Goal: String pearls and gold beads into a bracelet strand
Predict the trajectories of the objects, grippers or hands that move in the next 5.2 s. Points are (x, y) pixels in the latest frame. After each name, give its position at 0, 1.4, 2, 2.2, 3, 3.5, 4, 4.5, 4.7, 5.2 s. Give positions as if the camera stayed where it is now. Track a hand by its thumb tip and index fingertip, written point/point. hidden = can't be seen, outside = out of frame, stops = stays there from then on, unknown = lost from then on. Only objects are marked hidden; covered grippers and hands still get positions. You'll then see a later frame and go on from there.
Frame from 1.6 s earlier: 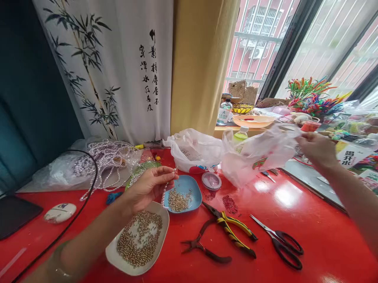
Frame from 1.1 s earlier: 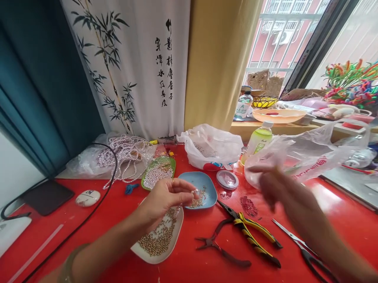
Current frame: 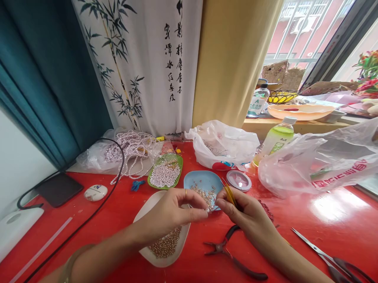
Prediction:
pearl and gold bead strand: (210, 210) (192, 210) (205, 204) (207, 206) (208, 208) (208, 211) (209, 210) (209, 207) stops
yellow tweezers: (230, 197) (218, 205) (224, 224) (228, 236) (233, 241) (224, 226) (228, 228) hidden hidden hidden
left hand: (208, 215)/(208, 212) (200, 199)/(200, 200) (204, 208)/(201, 209) (205, 211)/(202, 212) (203, 214)/(204, 214) (206, 219)/(206, 218) (207, 220)/(209, 221) (209, 214)/(208, 215) (208, 213)/(209, 213) (206, 210)/(206, 211)
right hand: (216, 199)/(220, 212) (209, 205)/(207, 219) (221, 212)/(216, 233) (213, 214)/(210, 234) (213, 214)/(213, 232) (211, 218)/(213, 239) (221, 222)/(213, 233) (224, 218)/(211, 210) (224, 217)/(212, 207) (226, 217)/(215, 212)

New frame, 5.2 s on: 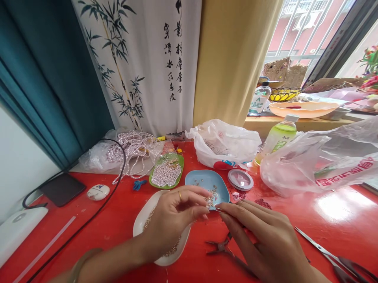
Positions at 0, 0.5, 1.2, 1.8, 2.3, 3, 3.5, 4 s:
pearl and gold bead strand: (210, 205) (211, 206) (211, 207) (210, 206) (210, 205) (212, 207) (201, 200) (184, 201)
yellow tweezers: hidden hidden hidden hidden (238, 205) (237, 205) (223, 203) (214, 230)
left hand: (207, 208)/(208, 209) (209, 211)/(209, 212) (209, 211)/(210, 214) (205, 212)/(211, 213) (207, 203)/(208, 204) (207, 204)/(209, 204) (200, 193)/(204, 194) (192, 185)/(197, 172)
right hand: (227, 216)/(216, 210) (226, 216)/(216, 213) (226, 214)/(216, 214) (227, 216)/(218, 218) (231, 201)/(218, 196) (222, 209)/(230, 219) (219, 204)/(218, 210) (223, 218)/(214, 218)

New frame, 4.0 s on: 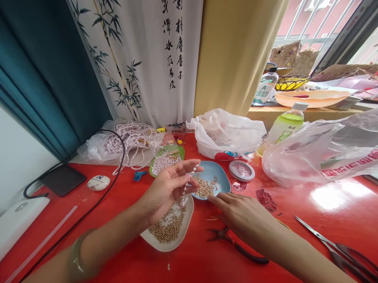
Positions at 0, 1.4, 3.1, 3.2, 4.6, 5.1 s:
pearl and gold bead strand: (185, 191) (182, 189) (183, 200) (183, 198) (182, 199) (185, 204)
yellow tweezers: (215, 219) (225, 216) stops
left hand: (194, 175)/(199, 162) (189, 167)/(190, 166) (198, 178)/(198, 179) (198, 178)/(198, 180) (194, 175)/(196, 177) (195, 175)/(195, 177)
right hand: (224, 207)/(215, 208) (227, 172)/(222, 169) unknown

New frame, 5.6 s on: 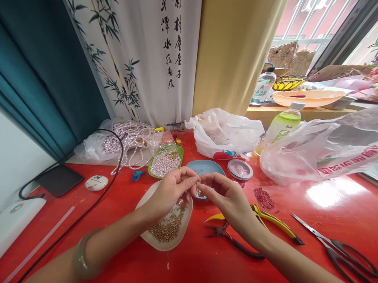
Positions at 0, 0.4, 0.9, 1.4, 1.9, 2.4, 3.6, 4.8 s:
pearl and gold bead strand: (185, 202) (185, 203) (185, 207) (185, 209) (184, 206) (188, 205) (193, 198) (186, 213)
left hand: (198, 176)/(196, 180) (196, 175)/(197, 177) (190, 172)/(190, 171) (192, 175)/(191, 176) (194, 175)/(195, 176) (195, 177)/(196, 176) (195, 175)/(195, 175) (188, 182)/(195, 164)
right hand: (199, 186)/(199, 185) (199, 190)/(196, 183) (196, 198)/(200, 205) (194, 203)/(200, 211) (195, 198)/(198, 207) (201, 189)/(202, 199) (212, 187)/(211, 195) (199, 209)/(203, 214)

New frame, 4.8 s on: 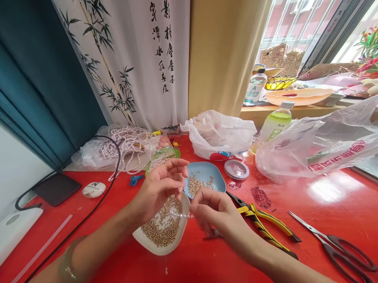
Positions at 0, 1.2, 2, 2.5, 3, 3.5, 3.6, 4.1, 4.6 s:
pearl and gold bead strand: (180, 215) (181, 214) (182, 215) (183, 212) (195, 220) (204, 215) (200, 211) (210, 219) (212, 220)
left hand: (182, 184)/(188, 166) (183, 187)/(188, 167) (185, 189)/(189, 170) (194, 185)/(191, 186) (209, 177)/(204, 178) (215, 168)/(213, 154) (216, 170)/(215, 159) (206, 173)/(210, 170) (190, 162)/(193, 162)
right hand: (193, 210)/(197, 215) (189, 203)/(196, 212) (189, 197)/(193, 208) (194, 192)/(194, 192) (204, 183)/(208, 208) (209, 180)/(200, 188) (211, 178)/(199, 175) (208, 179)/(203, 175) (218, 176)/(214, 183)

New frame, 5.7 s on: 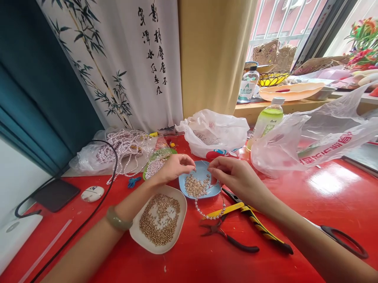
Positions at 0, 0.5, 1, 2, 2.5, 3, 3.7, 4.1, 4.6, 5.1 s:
pearl and gold bead strand: (210, 217) (206, 219) (202, 229) (200, 229) (198, 226) (198, 223) (200, 218) stops
tiny metal jewelry finding: (194, 169) (192, 172) (195, 176) (196, 177) (196, 178) hidden hidden hidden hidden hidden
left hand: (193, 169)/(194, 168) (193, 172)/(191, 169) (194, 176)/(192, 173) (196, 179)/(193, 172) (196, 179)/(195, 175) (197, 177)/(195, 178) (206, 192)/(204, 191) (206, 189)/(205, 187) (205, 195)/(200, 196) (204, 197)/(199, 195)
right hand: (213, 170)/(210, 176) (204, 181)/(203, 189) (203, 184)/(204, 191) (198, 186)/(201, 193) (194, 178)/(201, 181) (199, 175)/(198, 173) (202, 173)/(200, 170) (201, 173)/(211, 189) (207, 168)/(215, 183) (213, 164)/(219, 177)

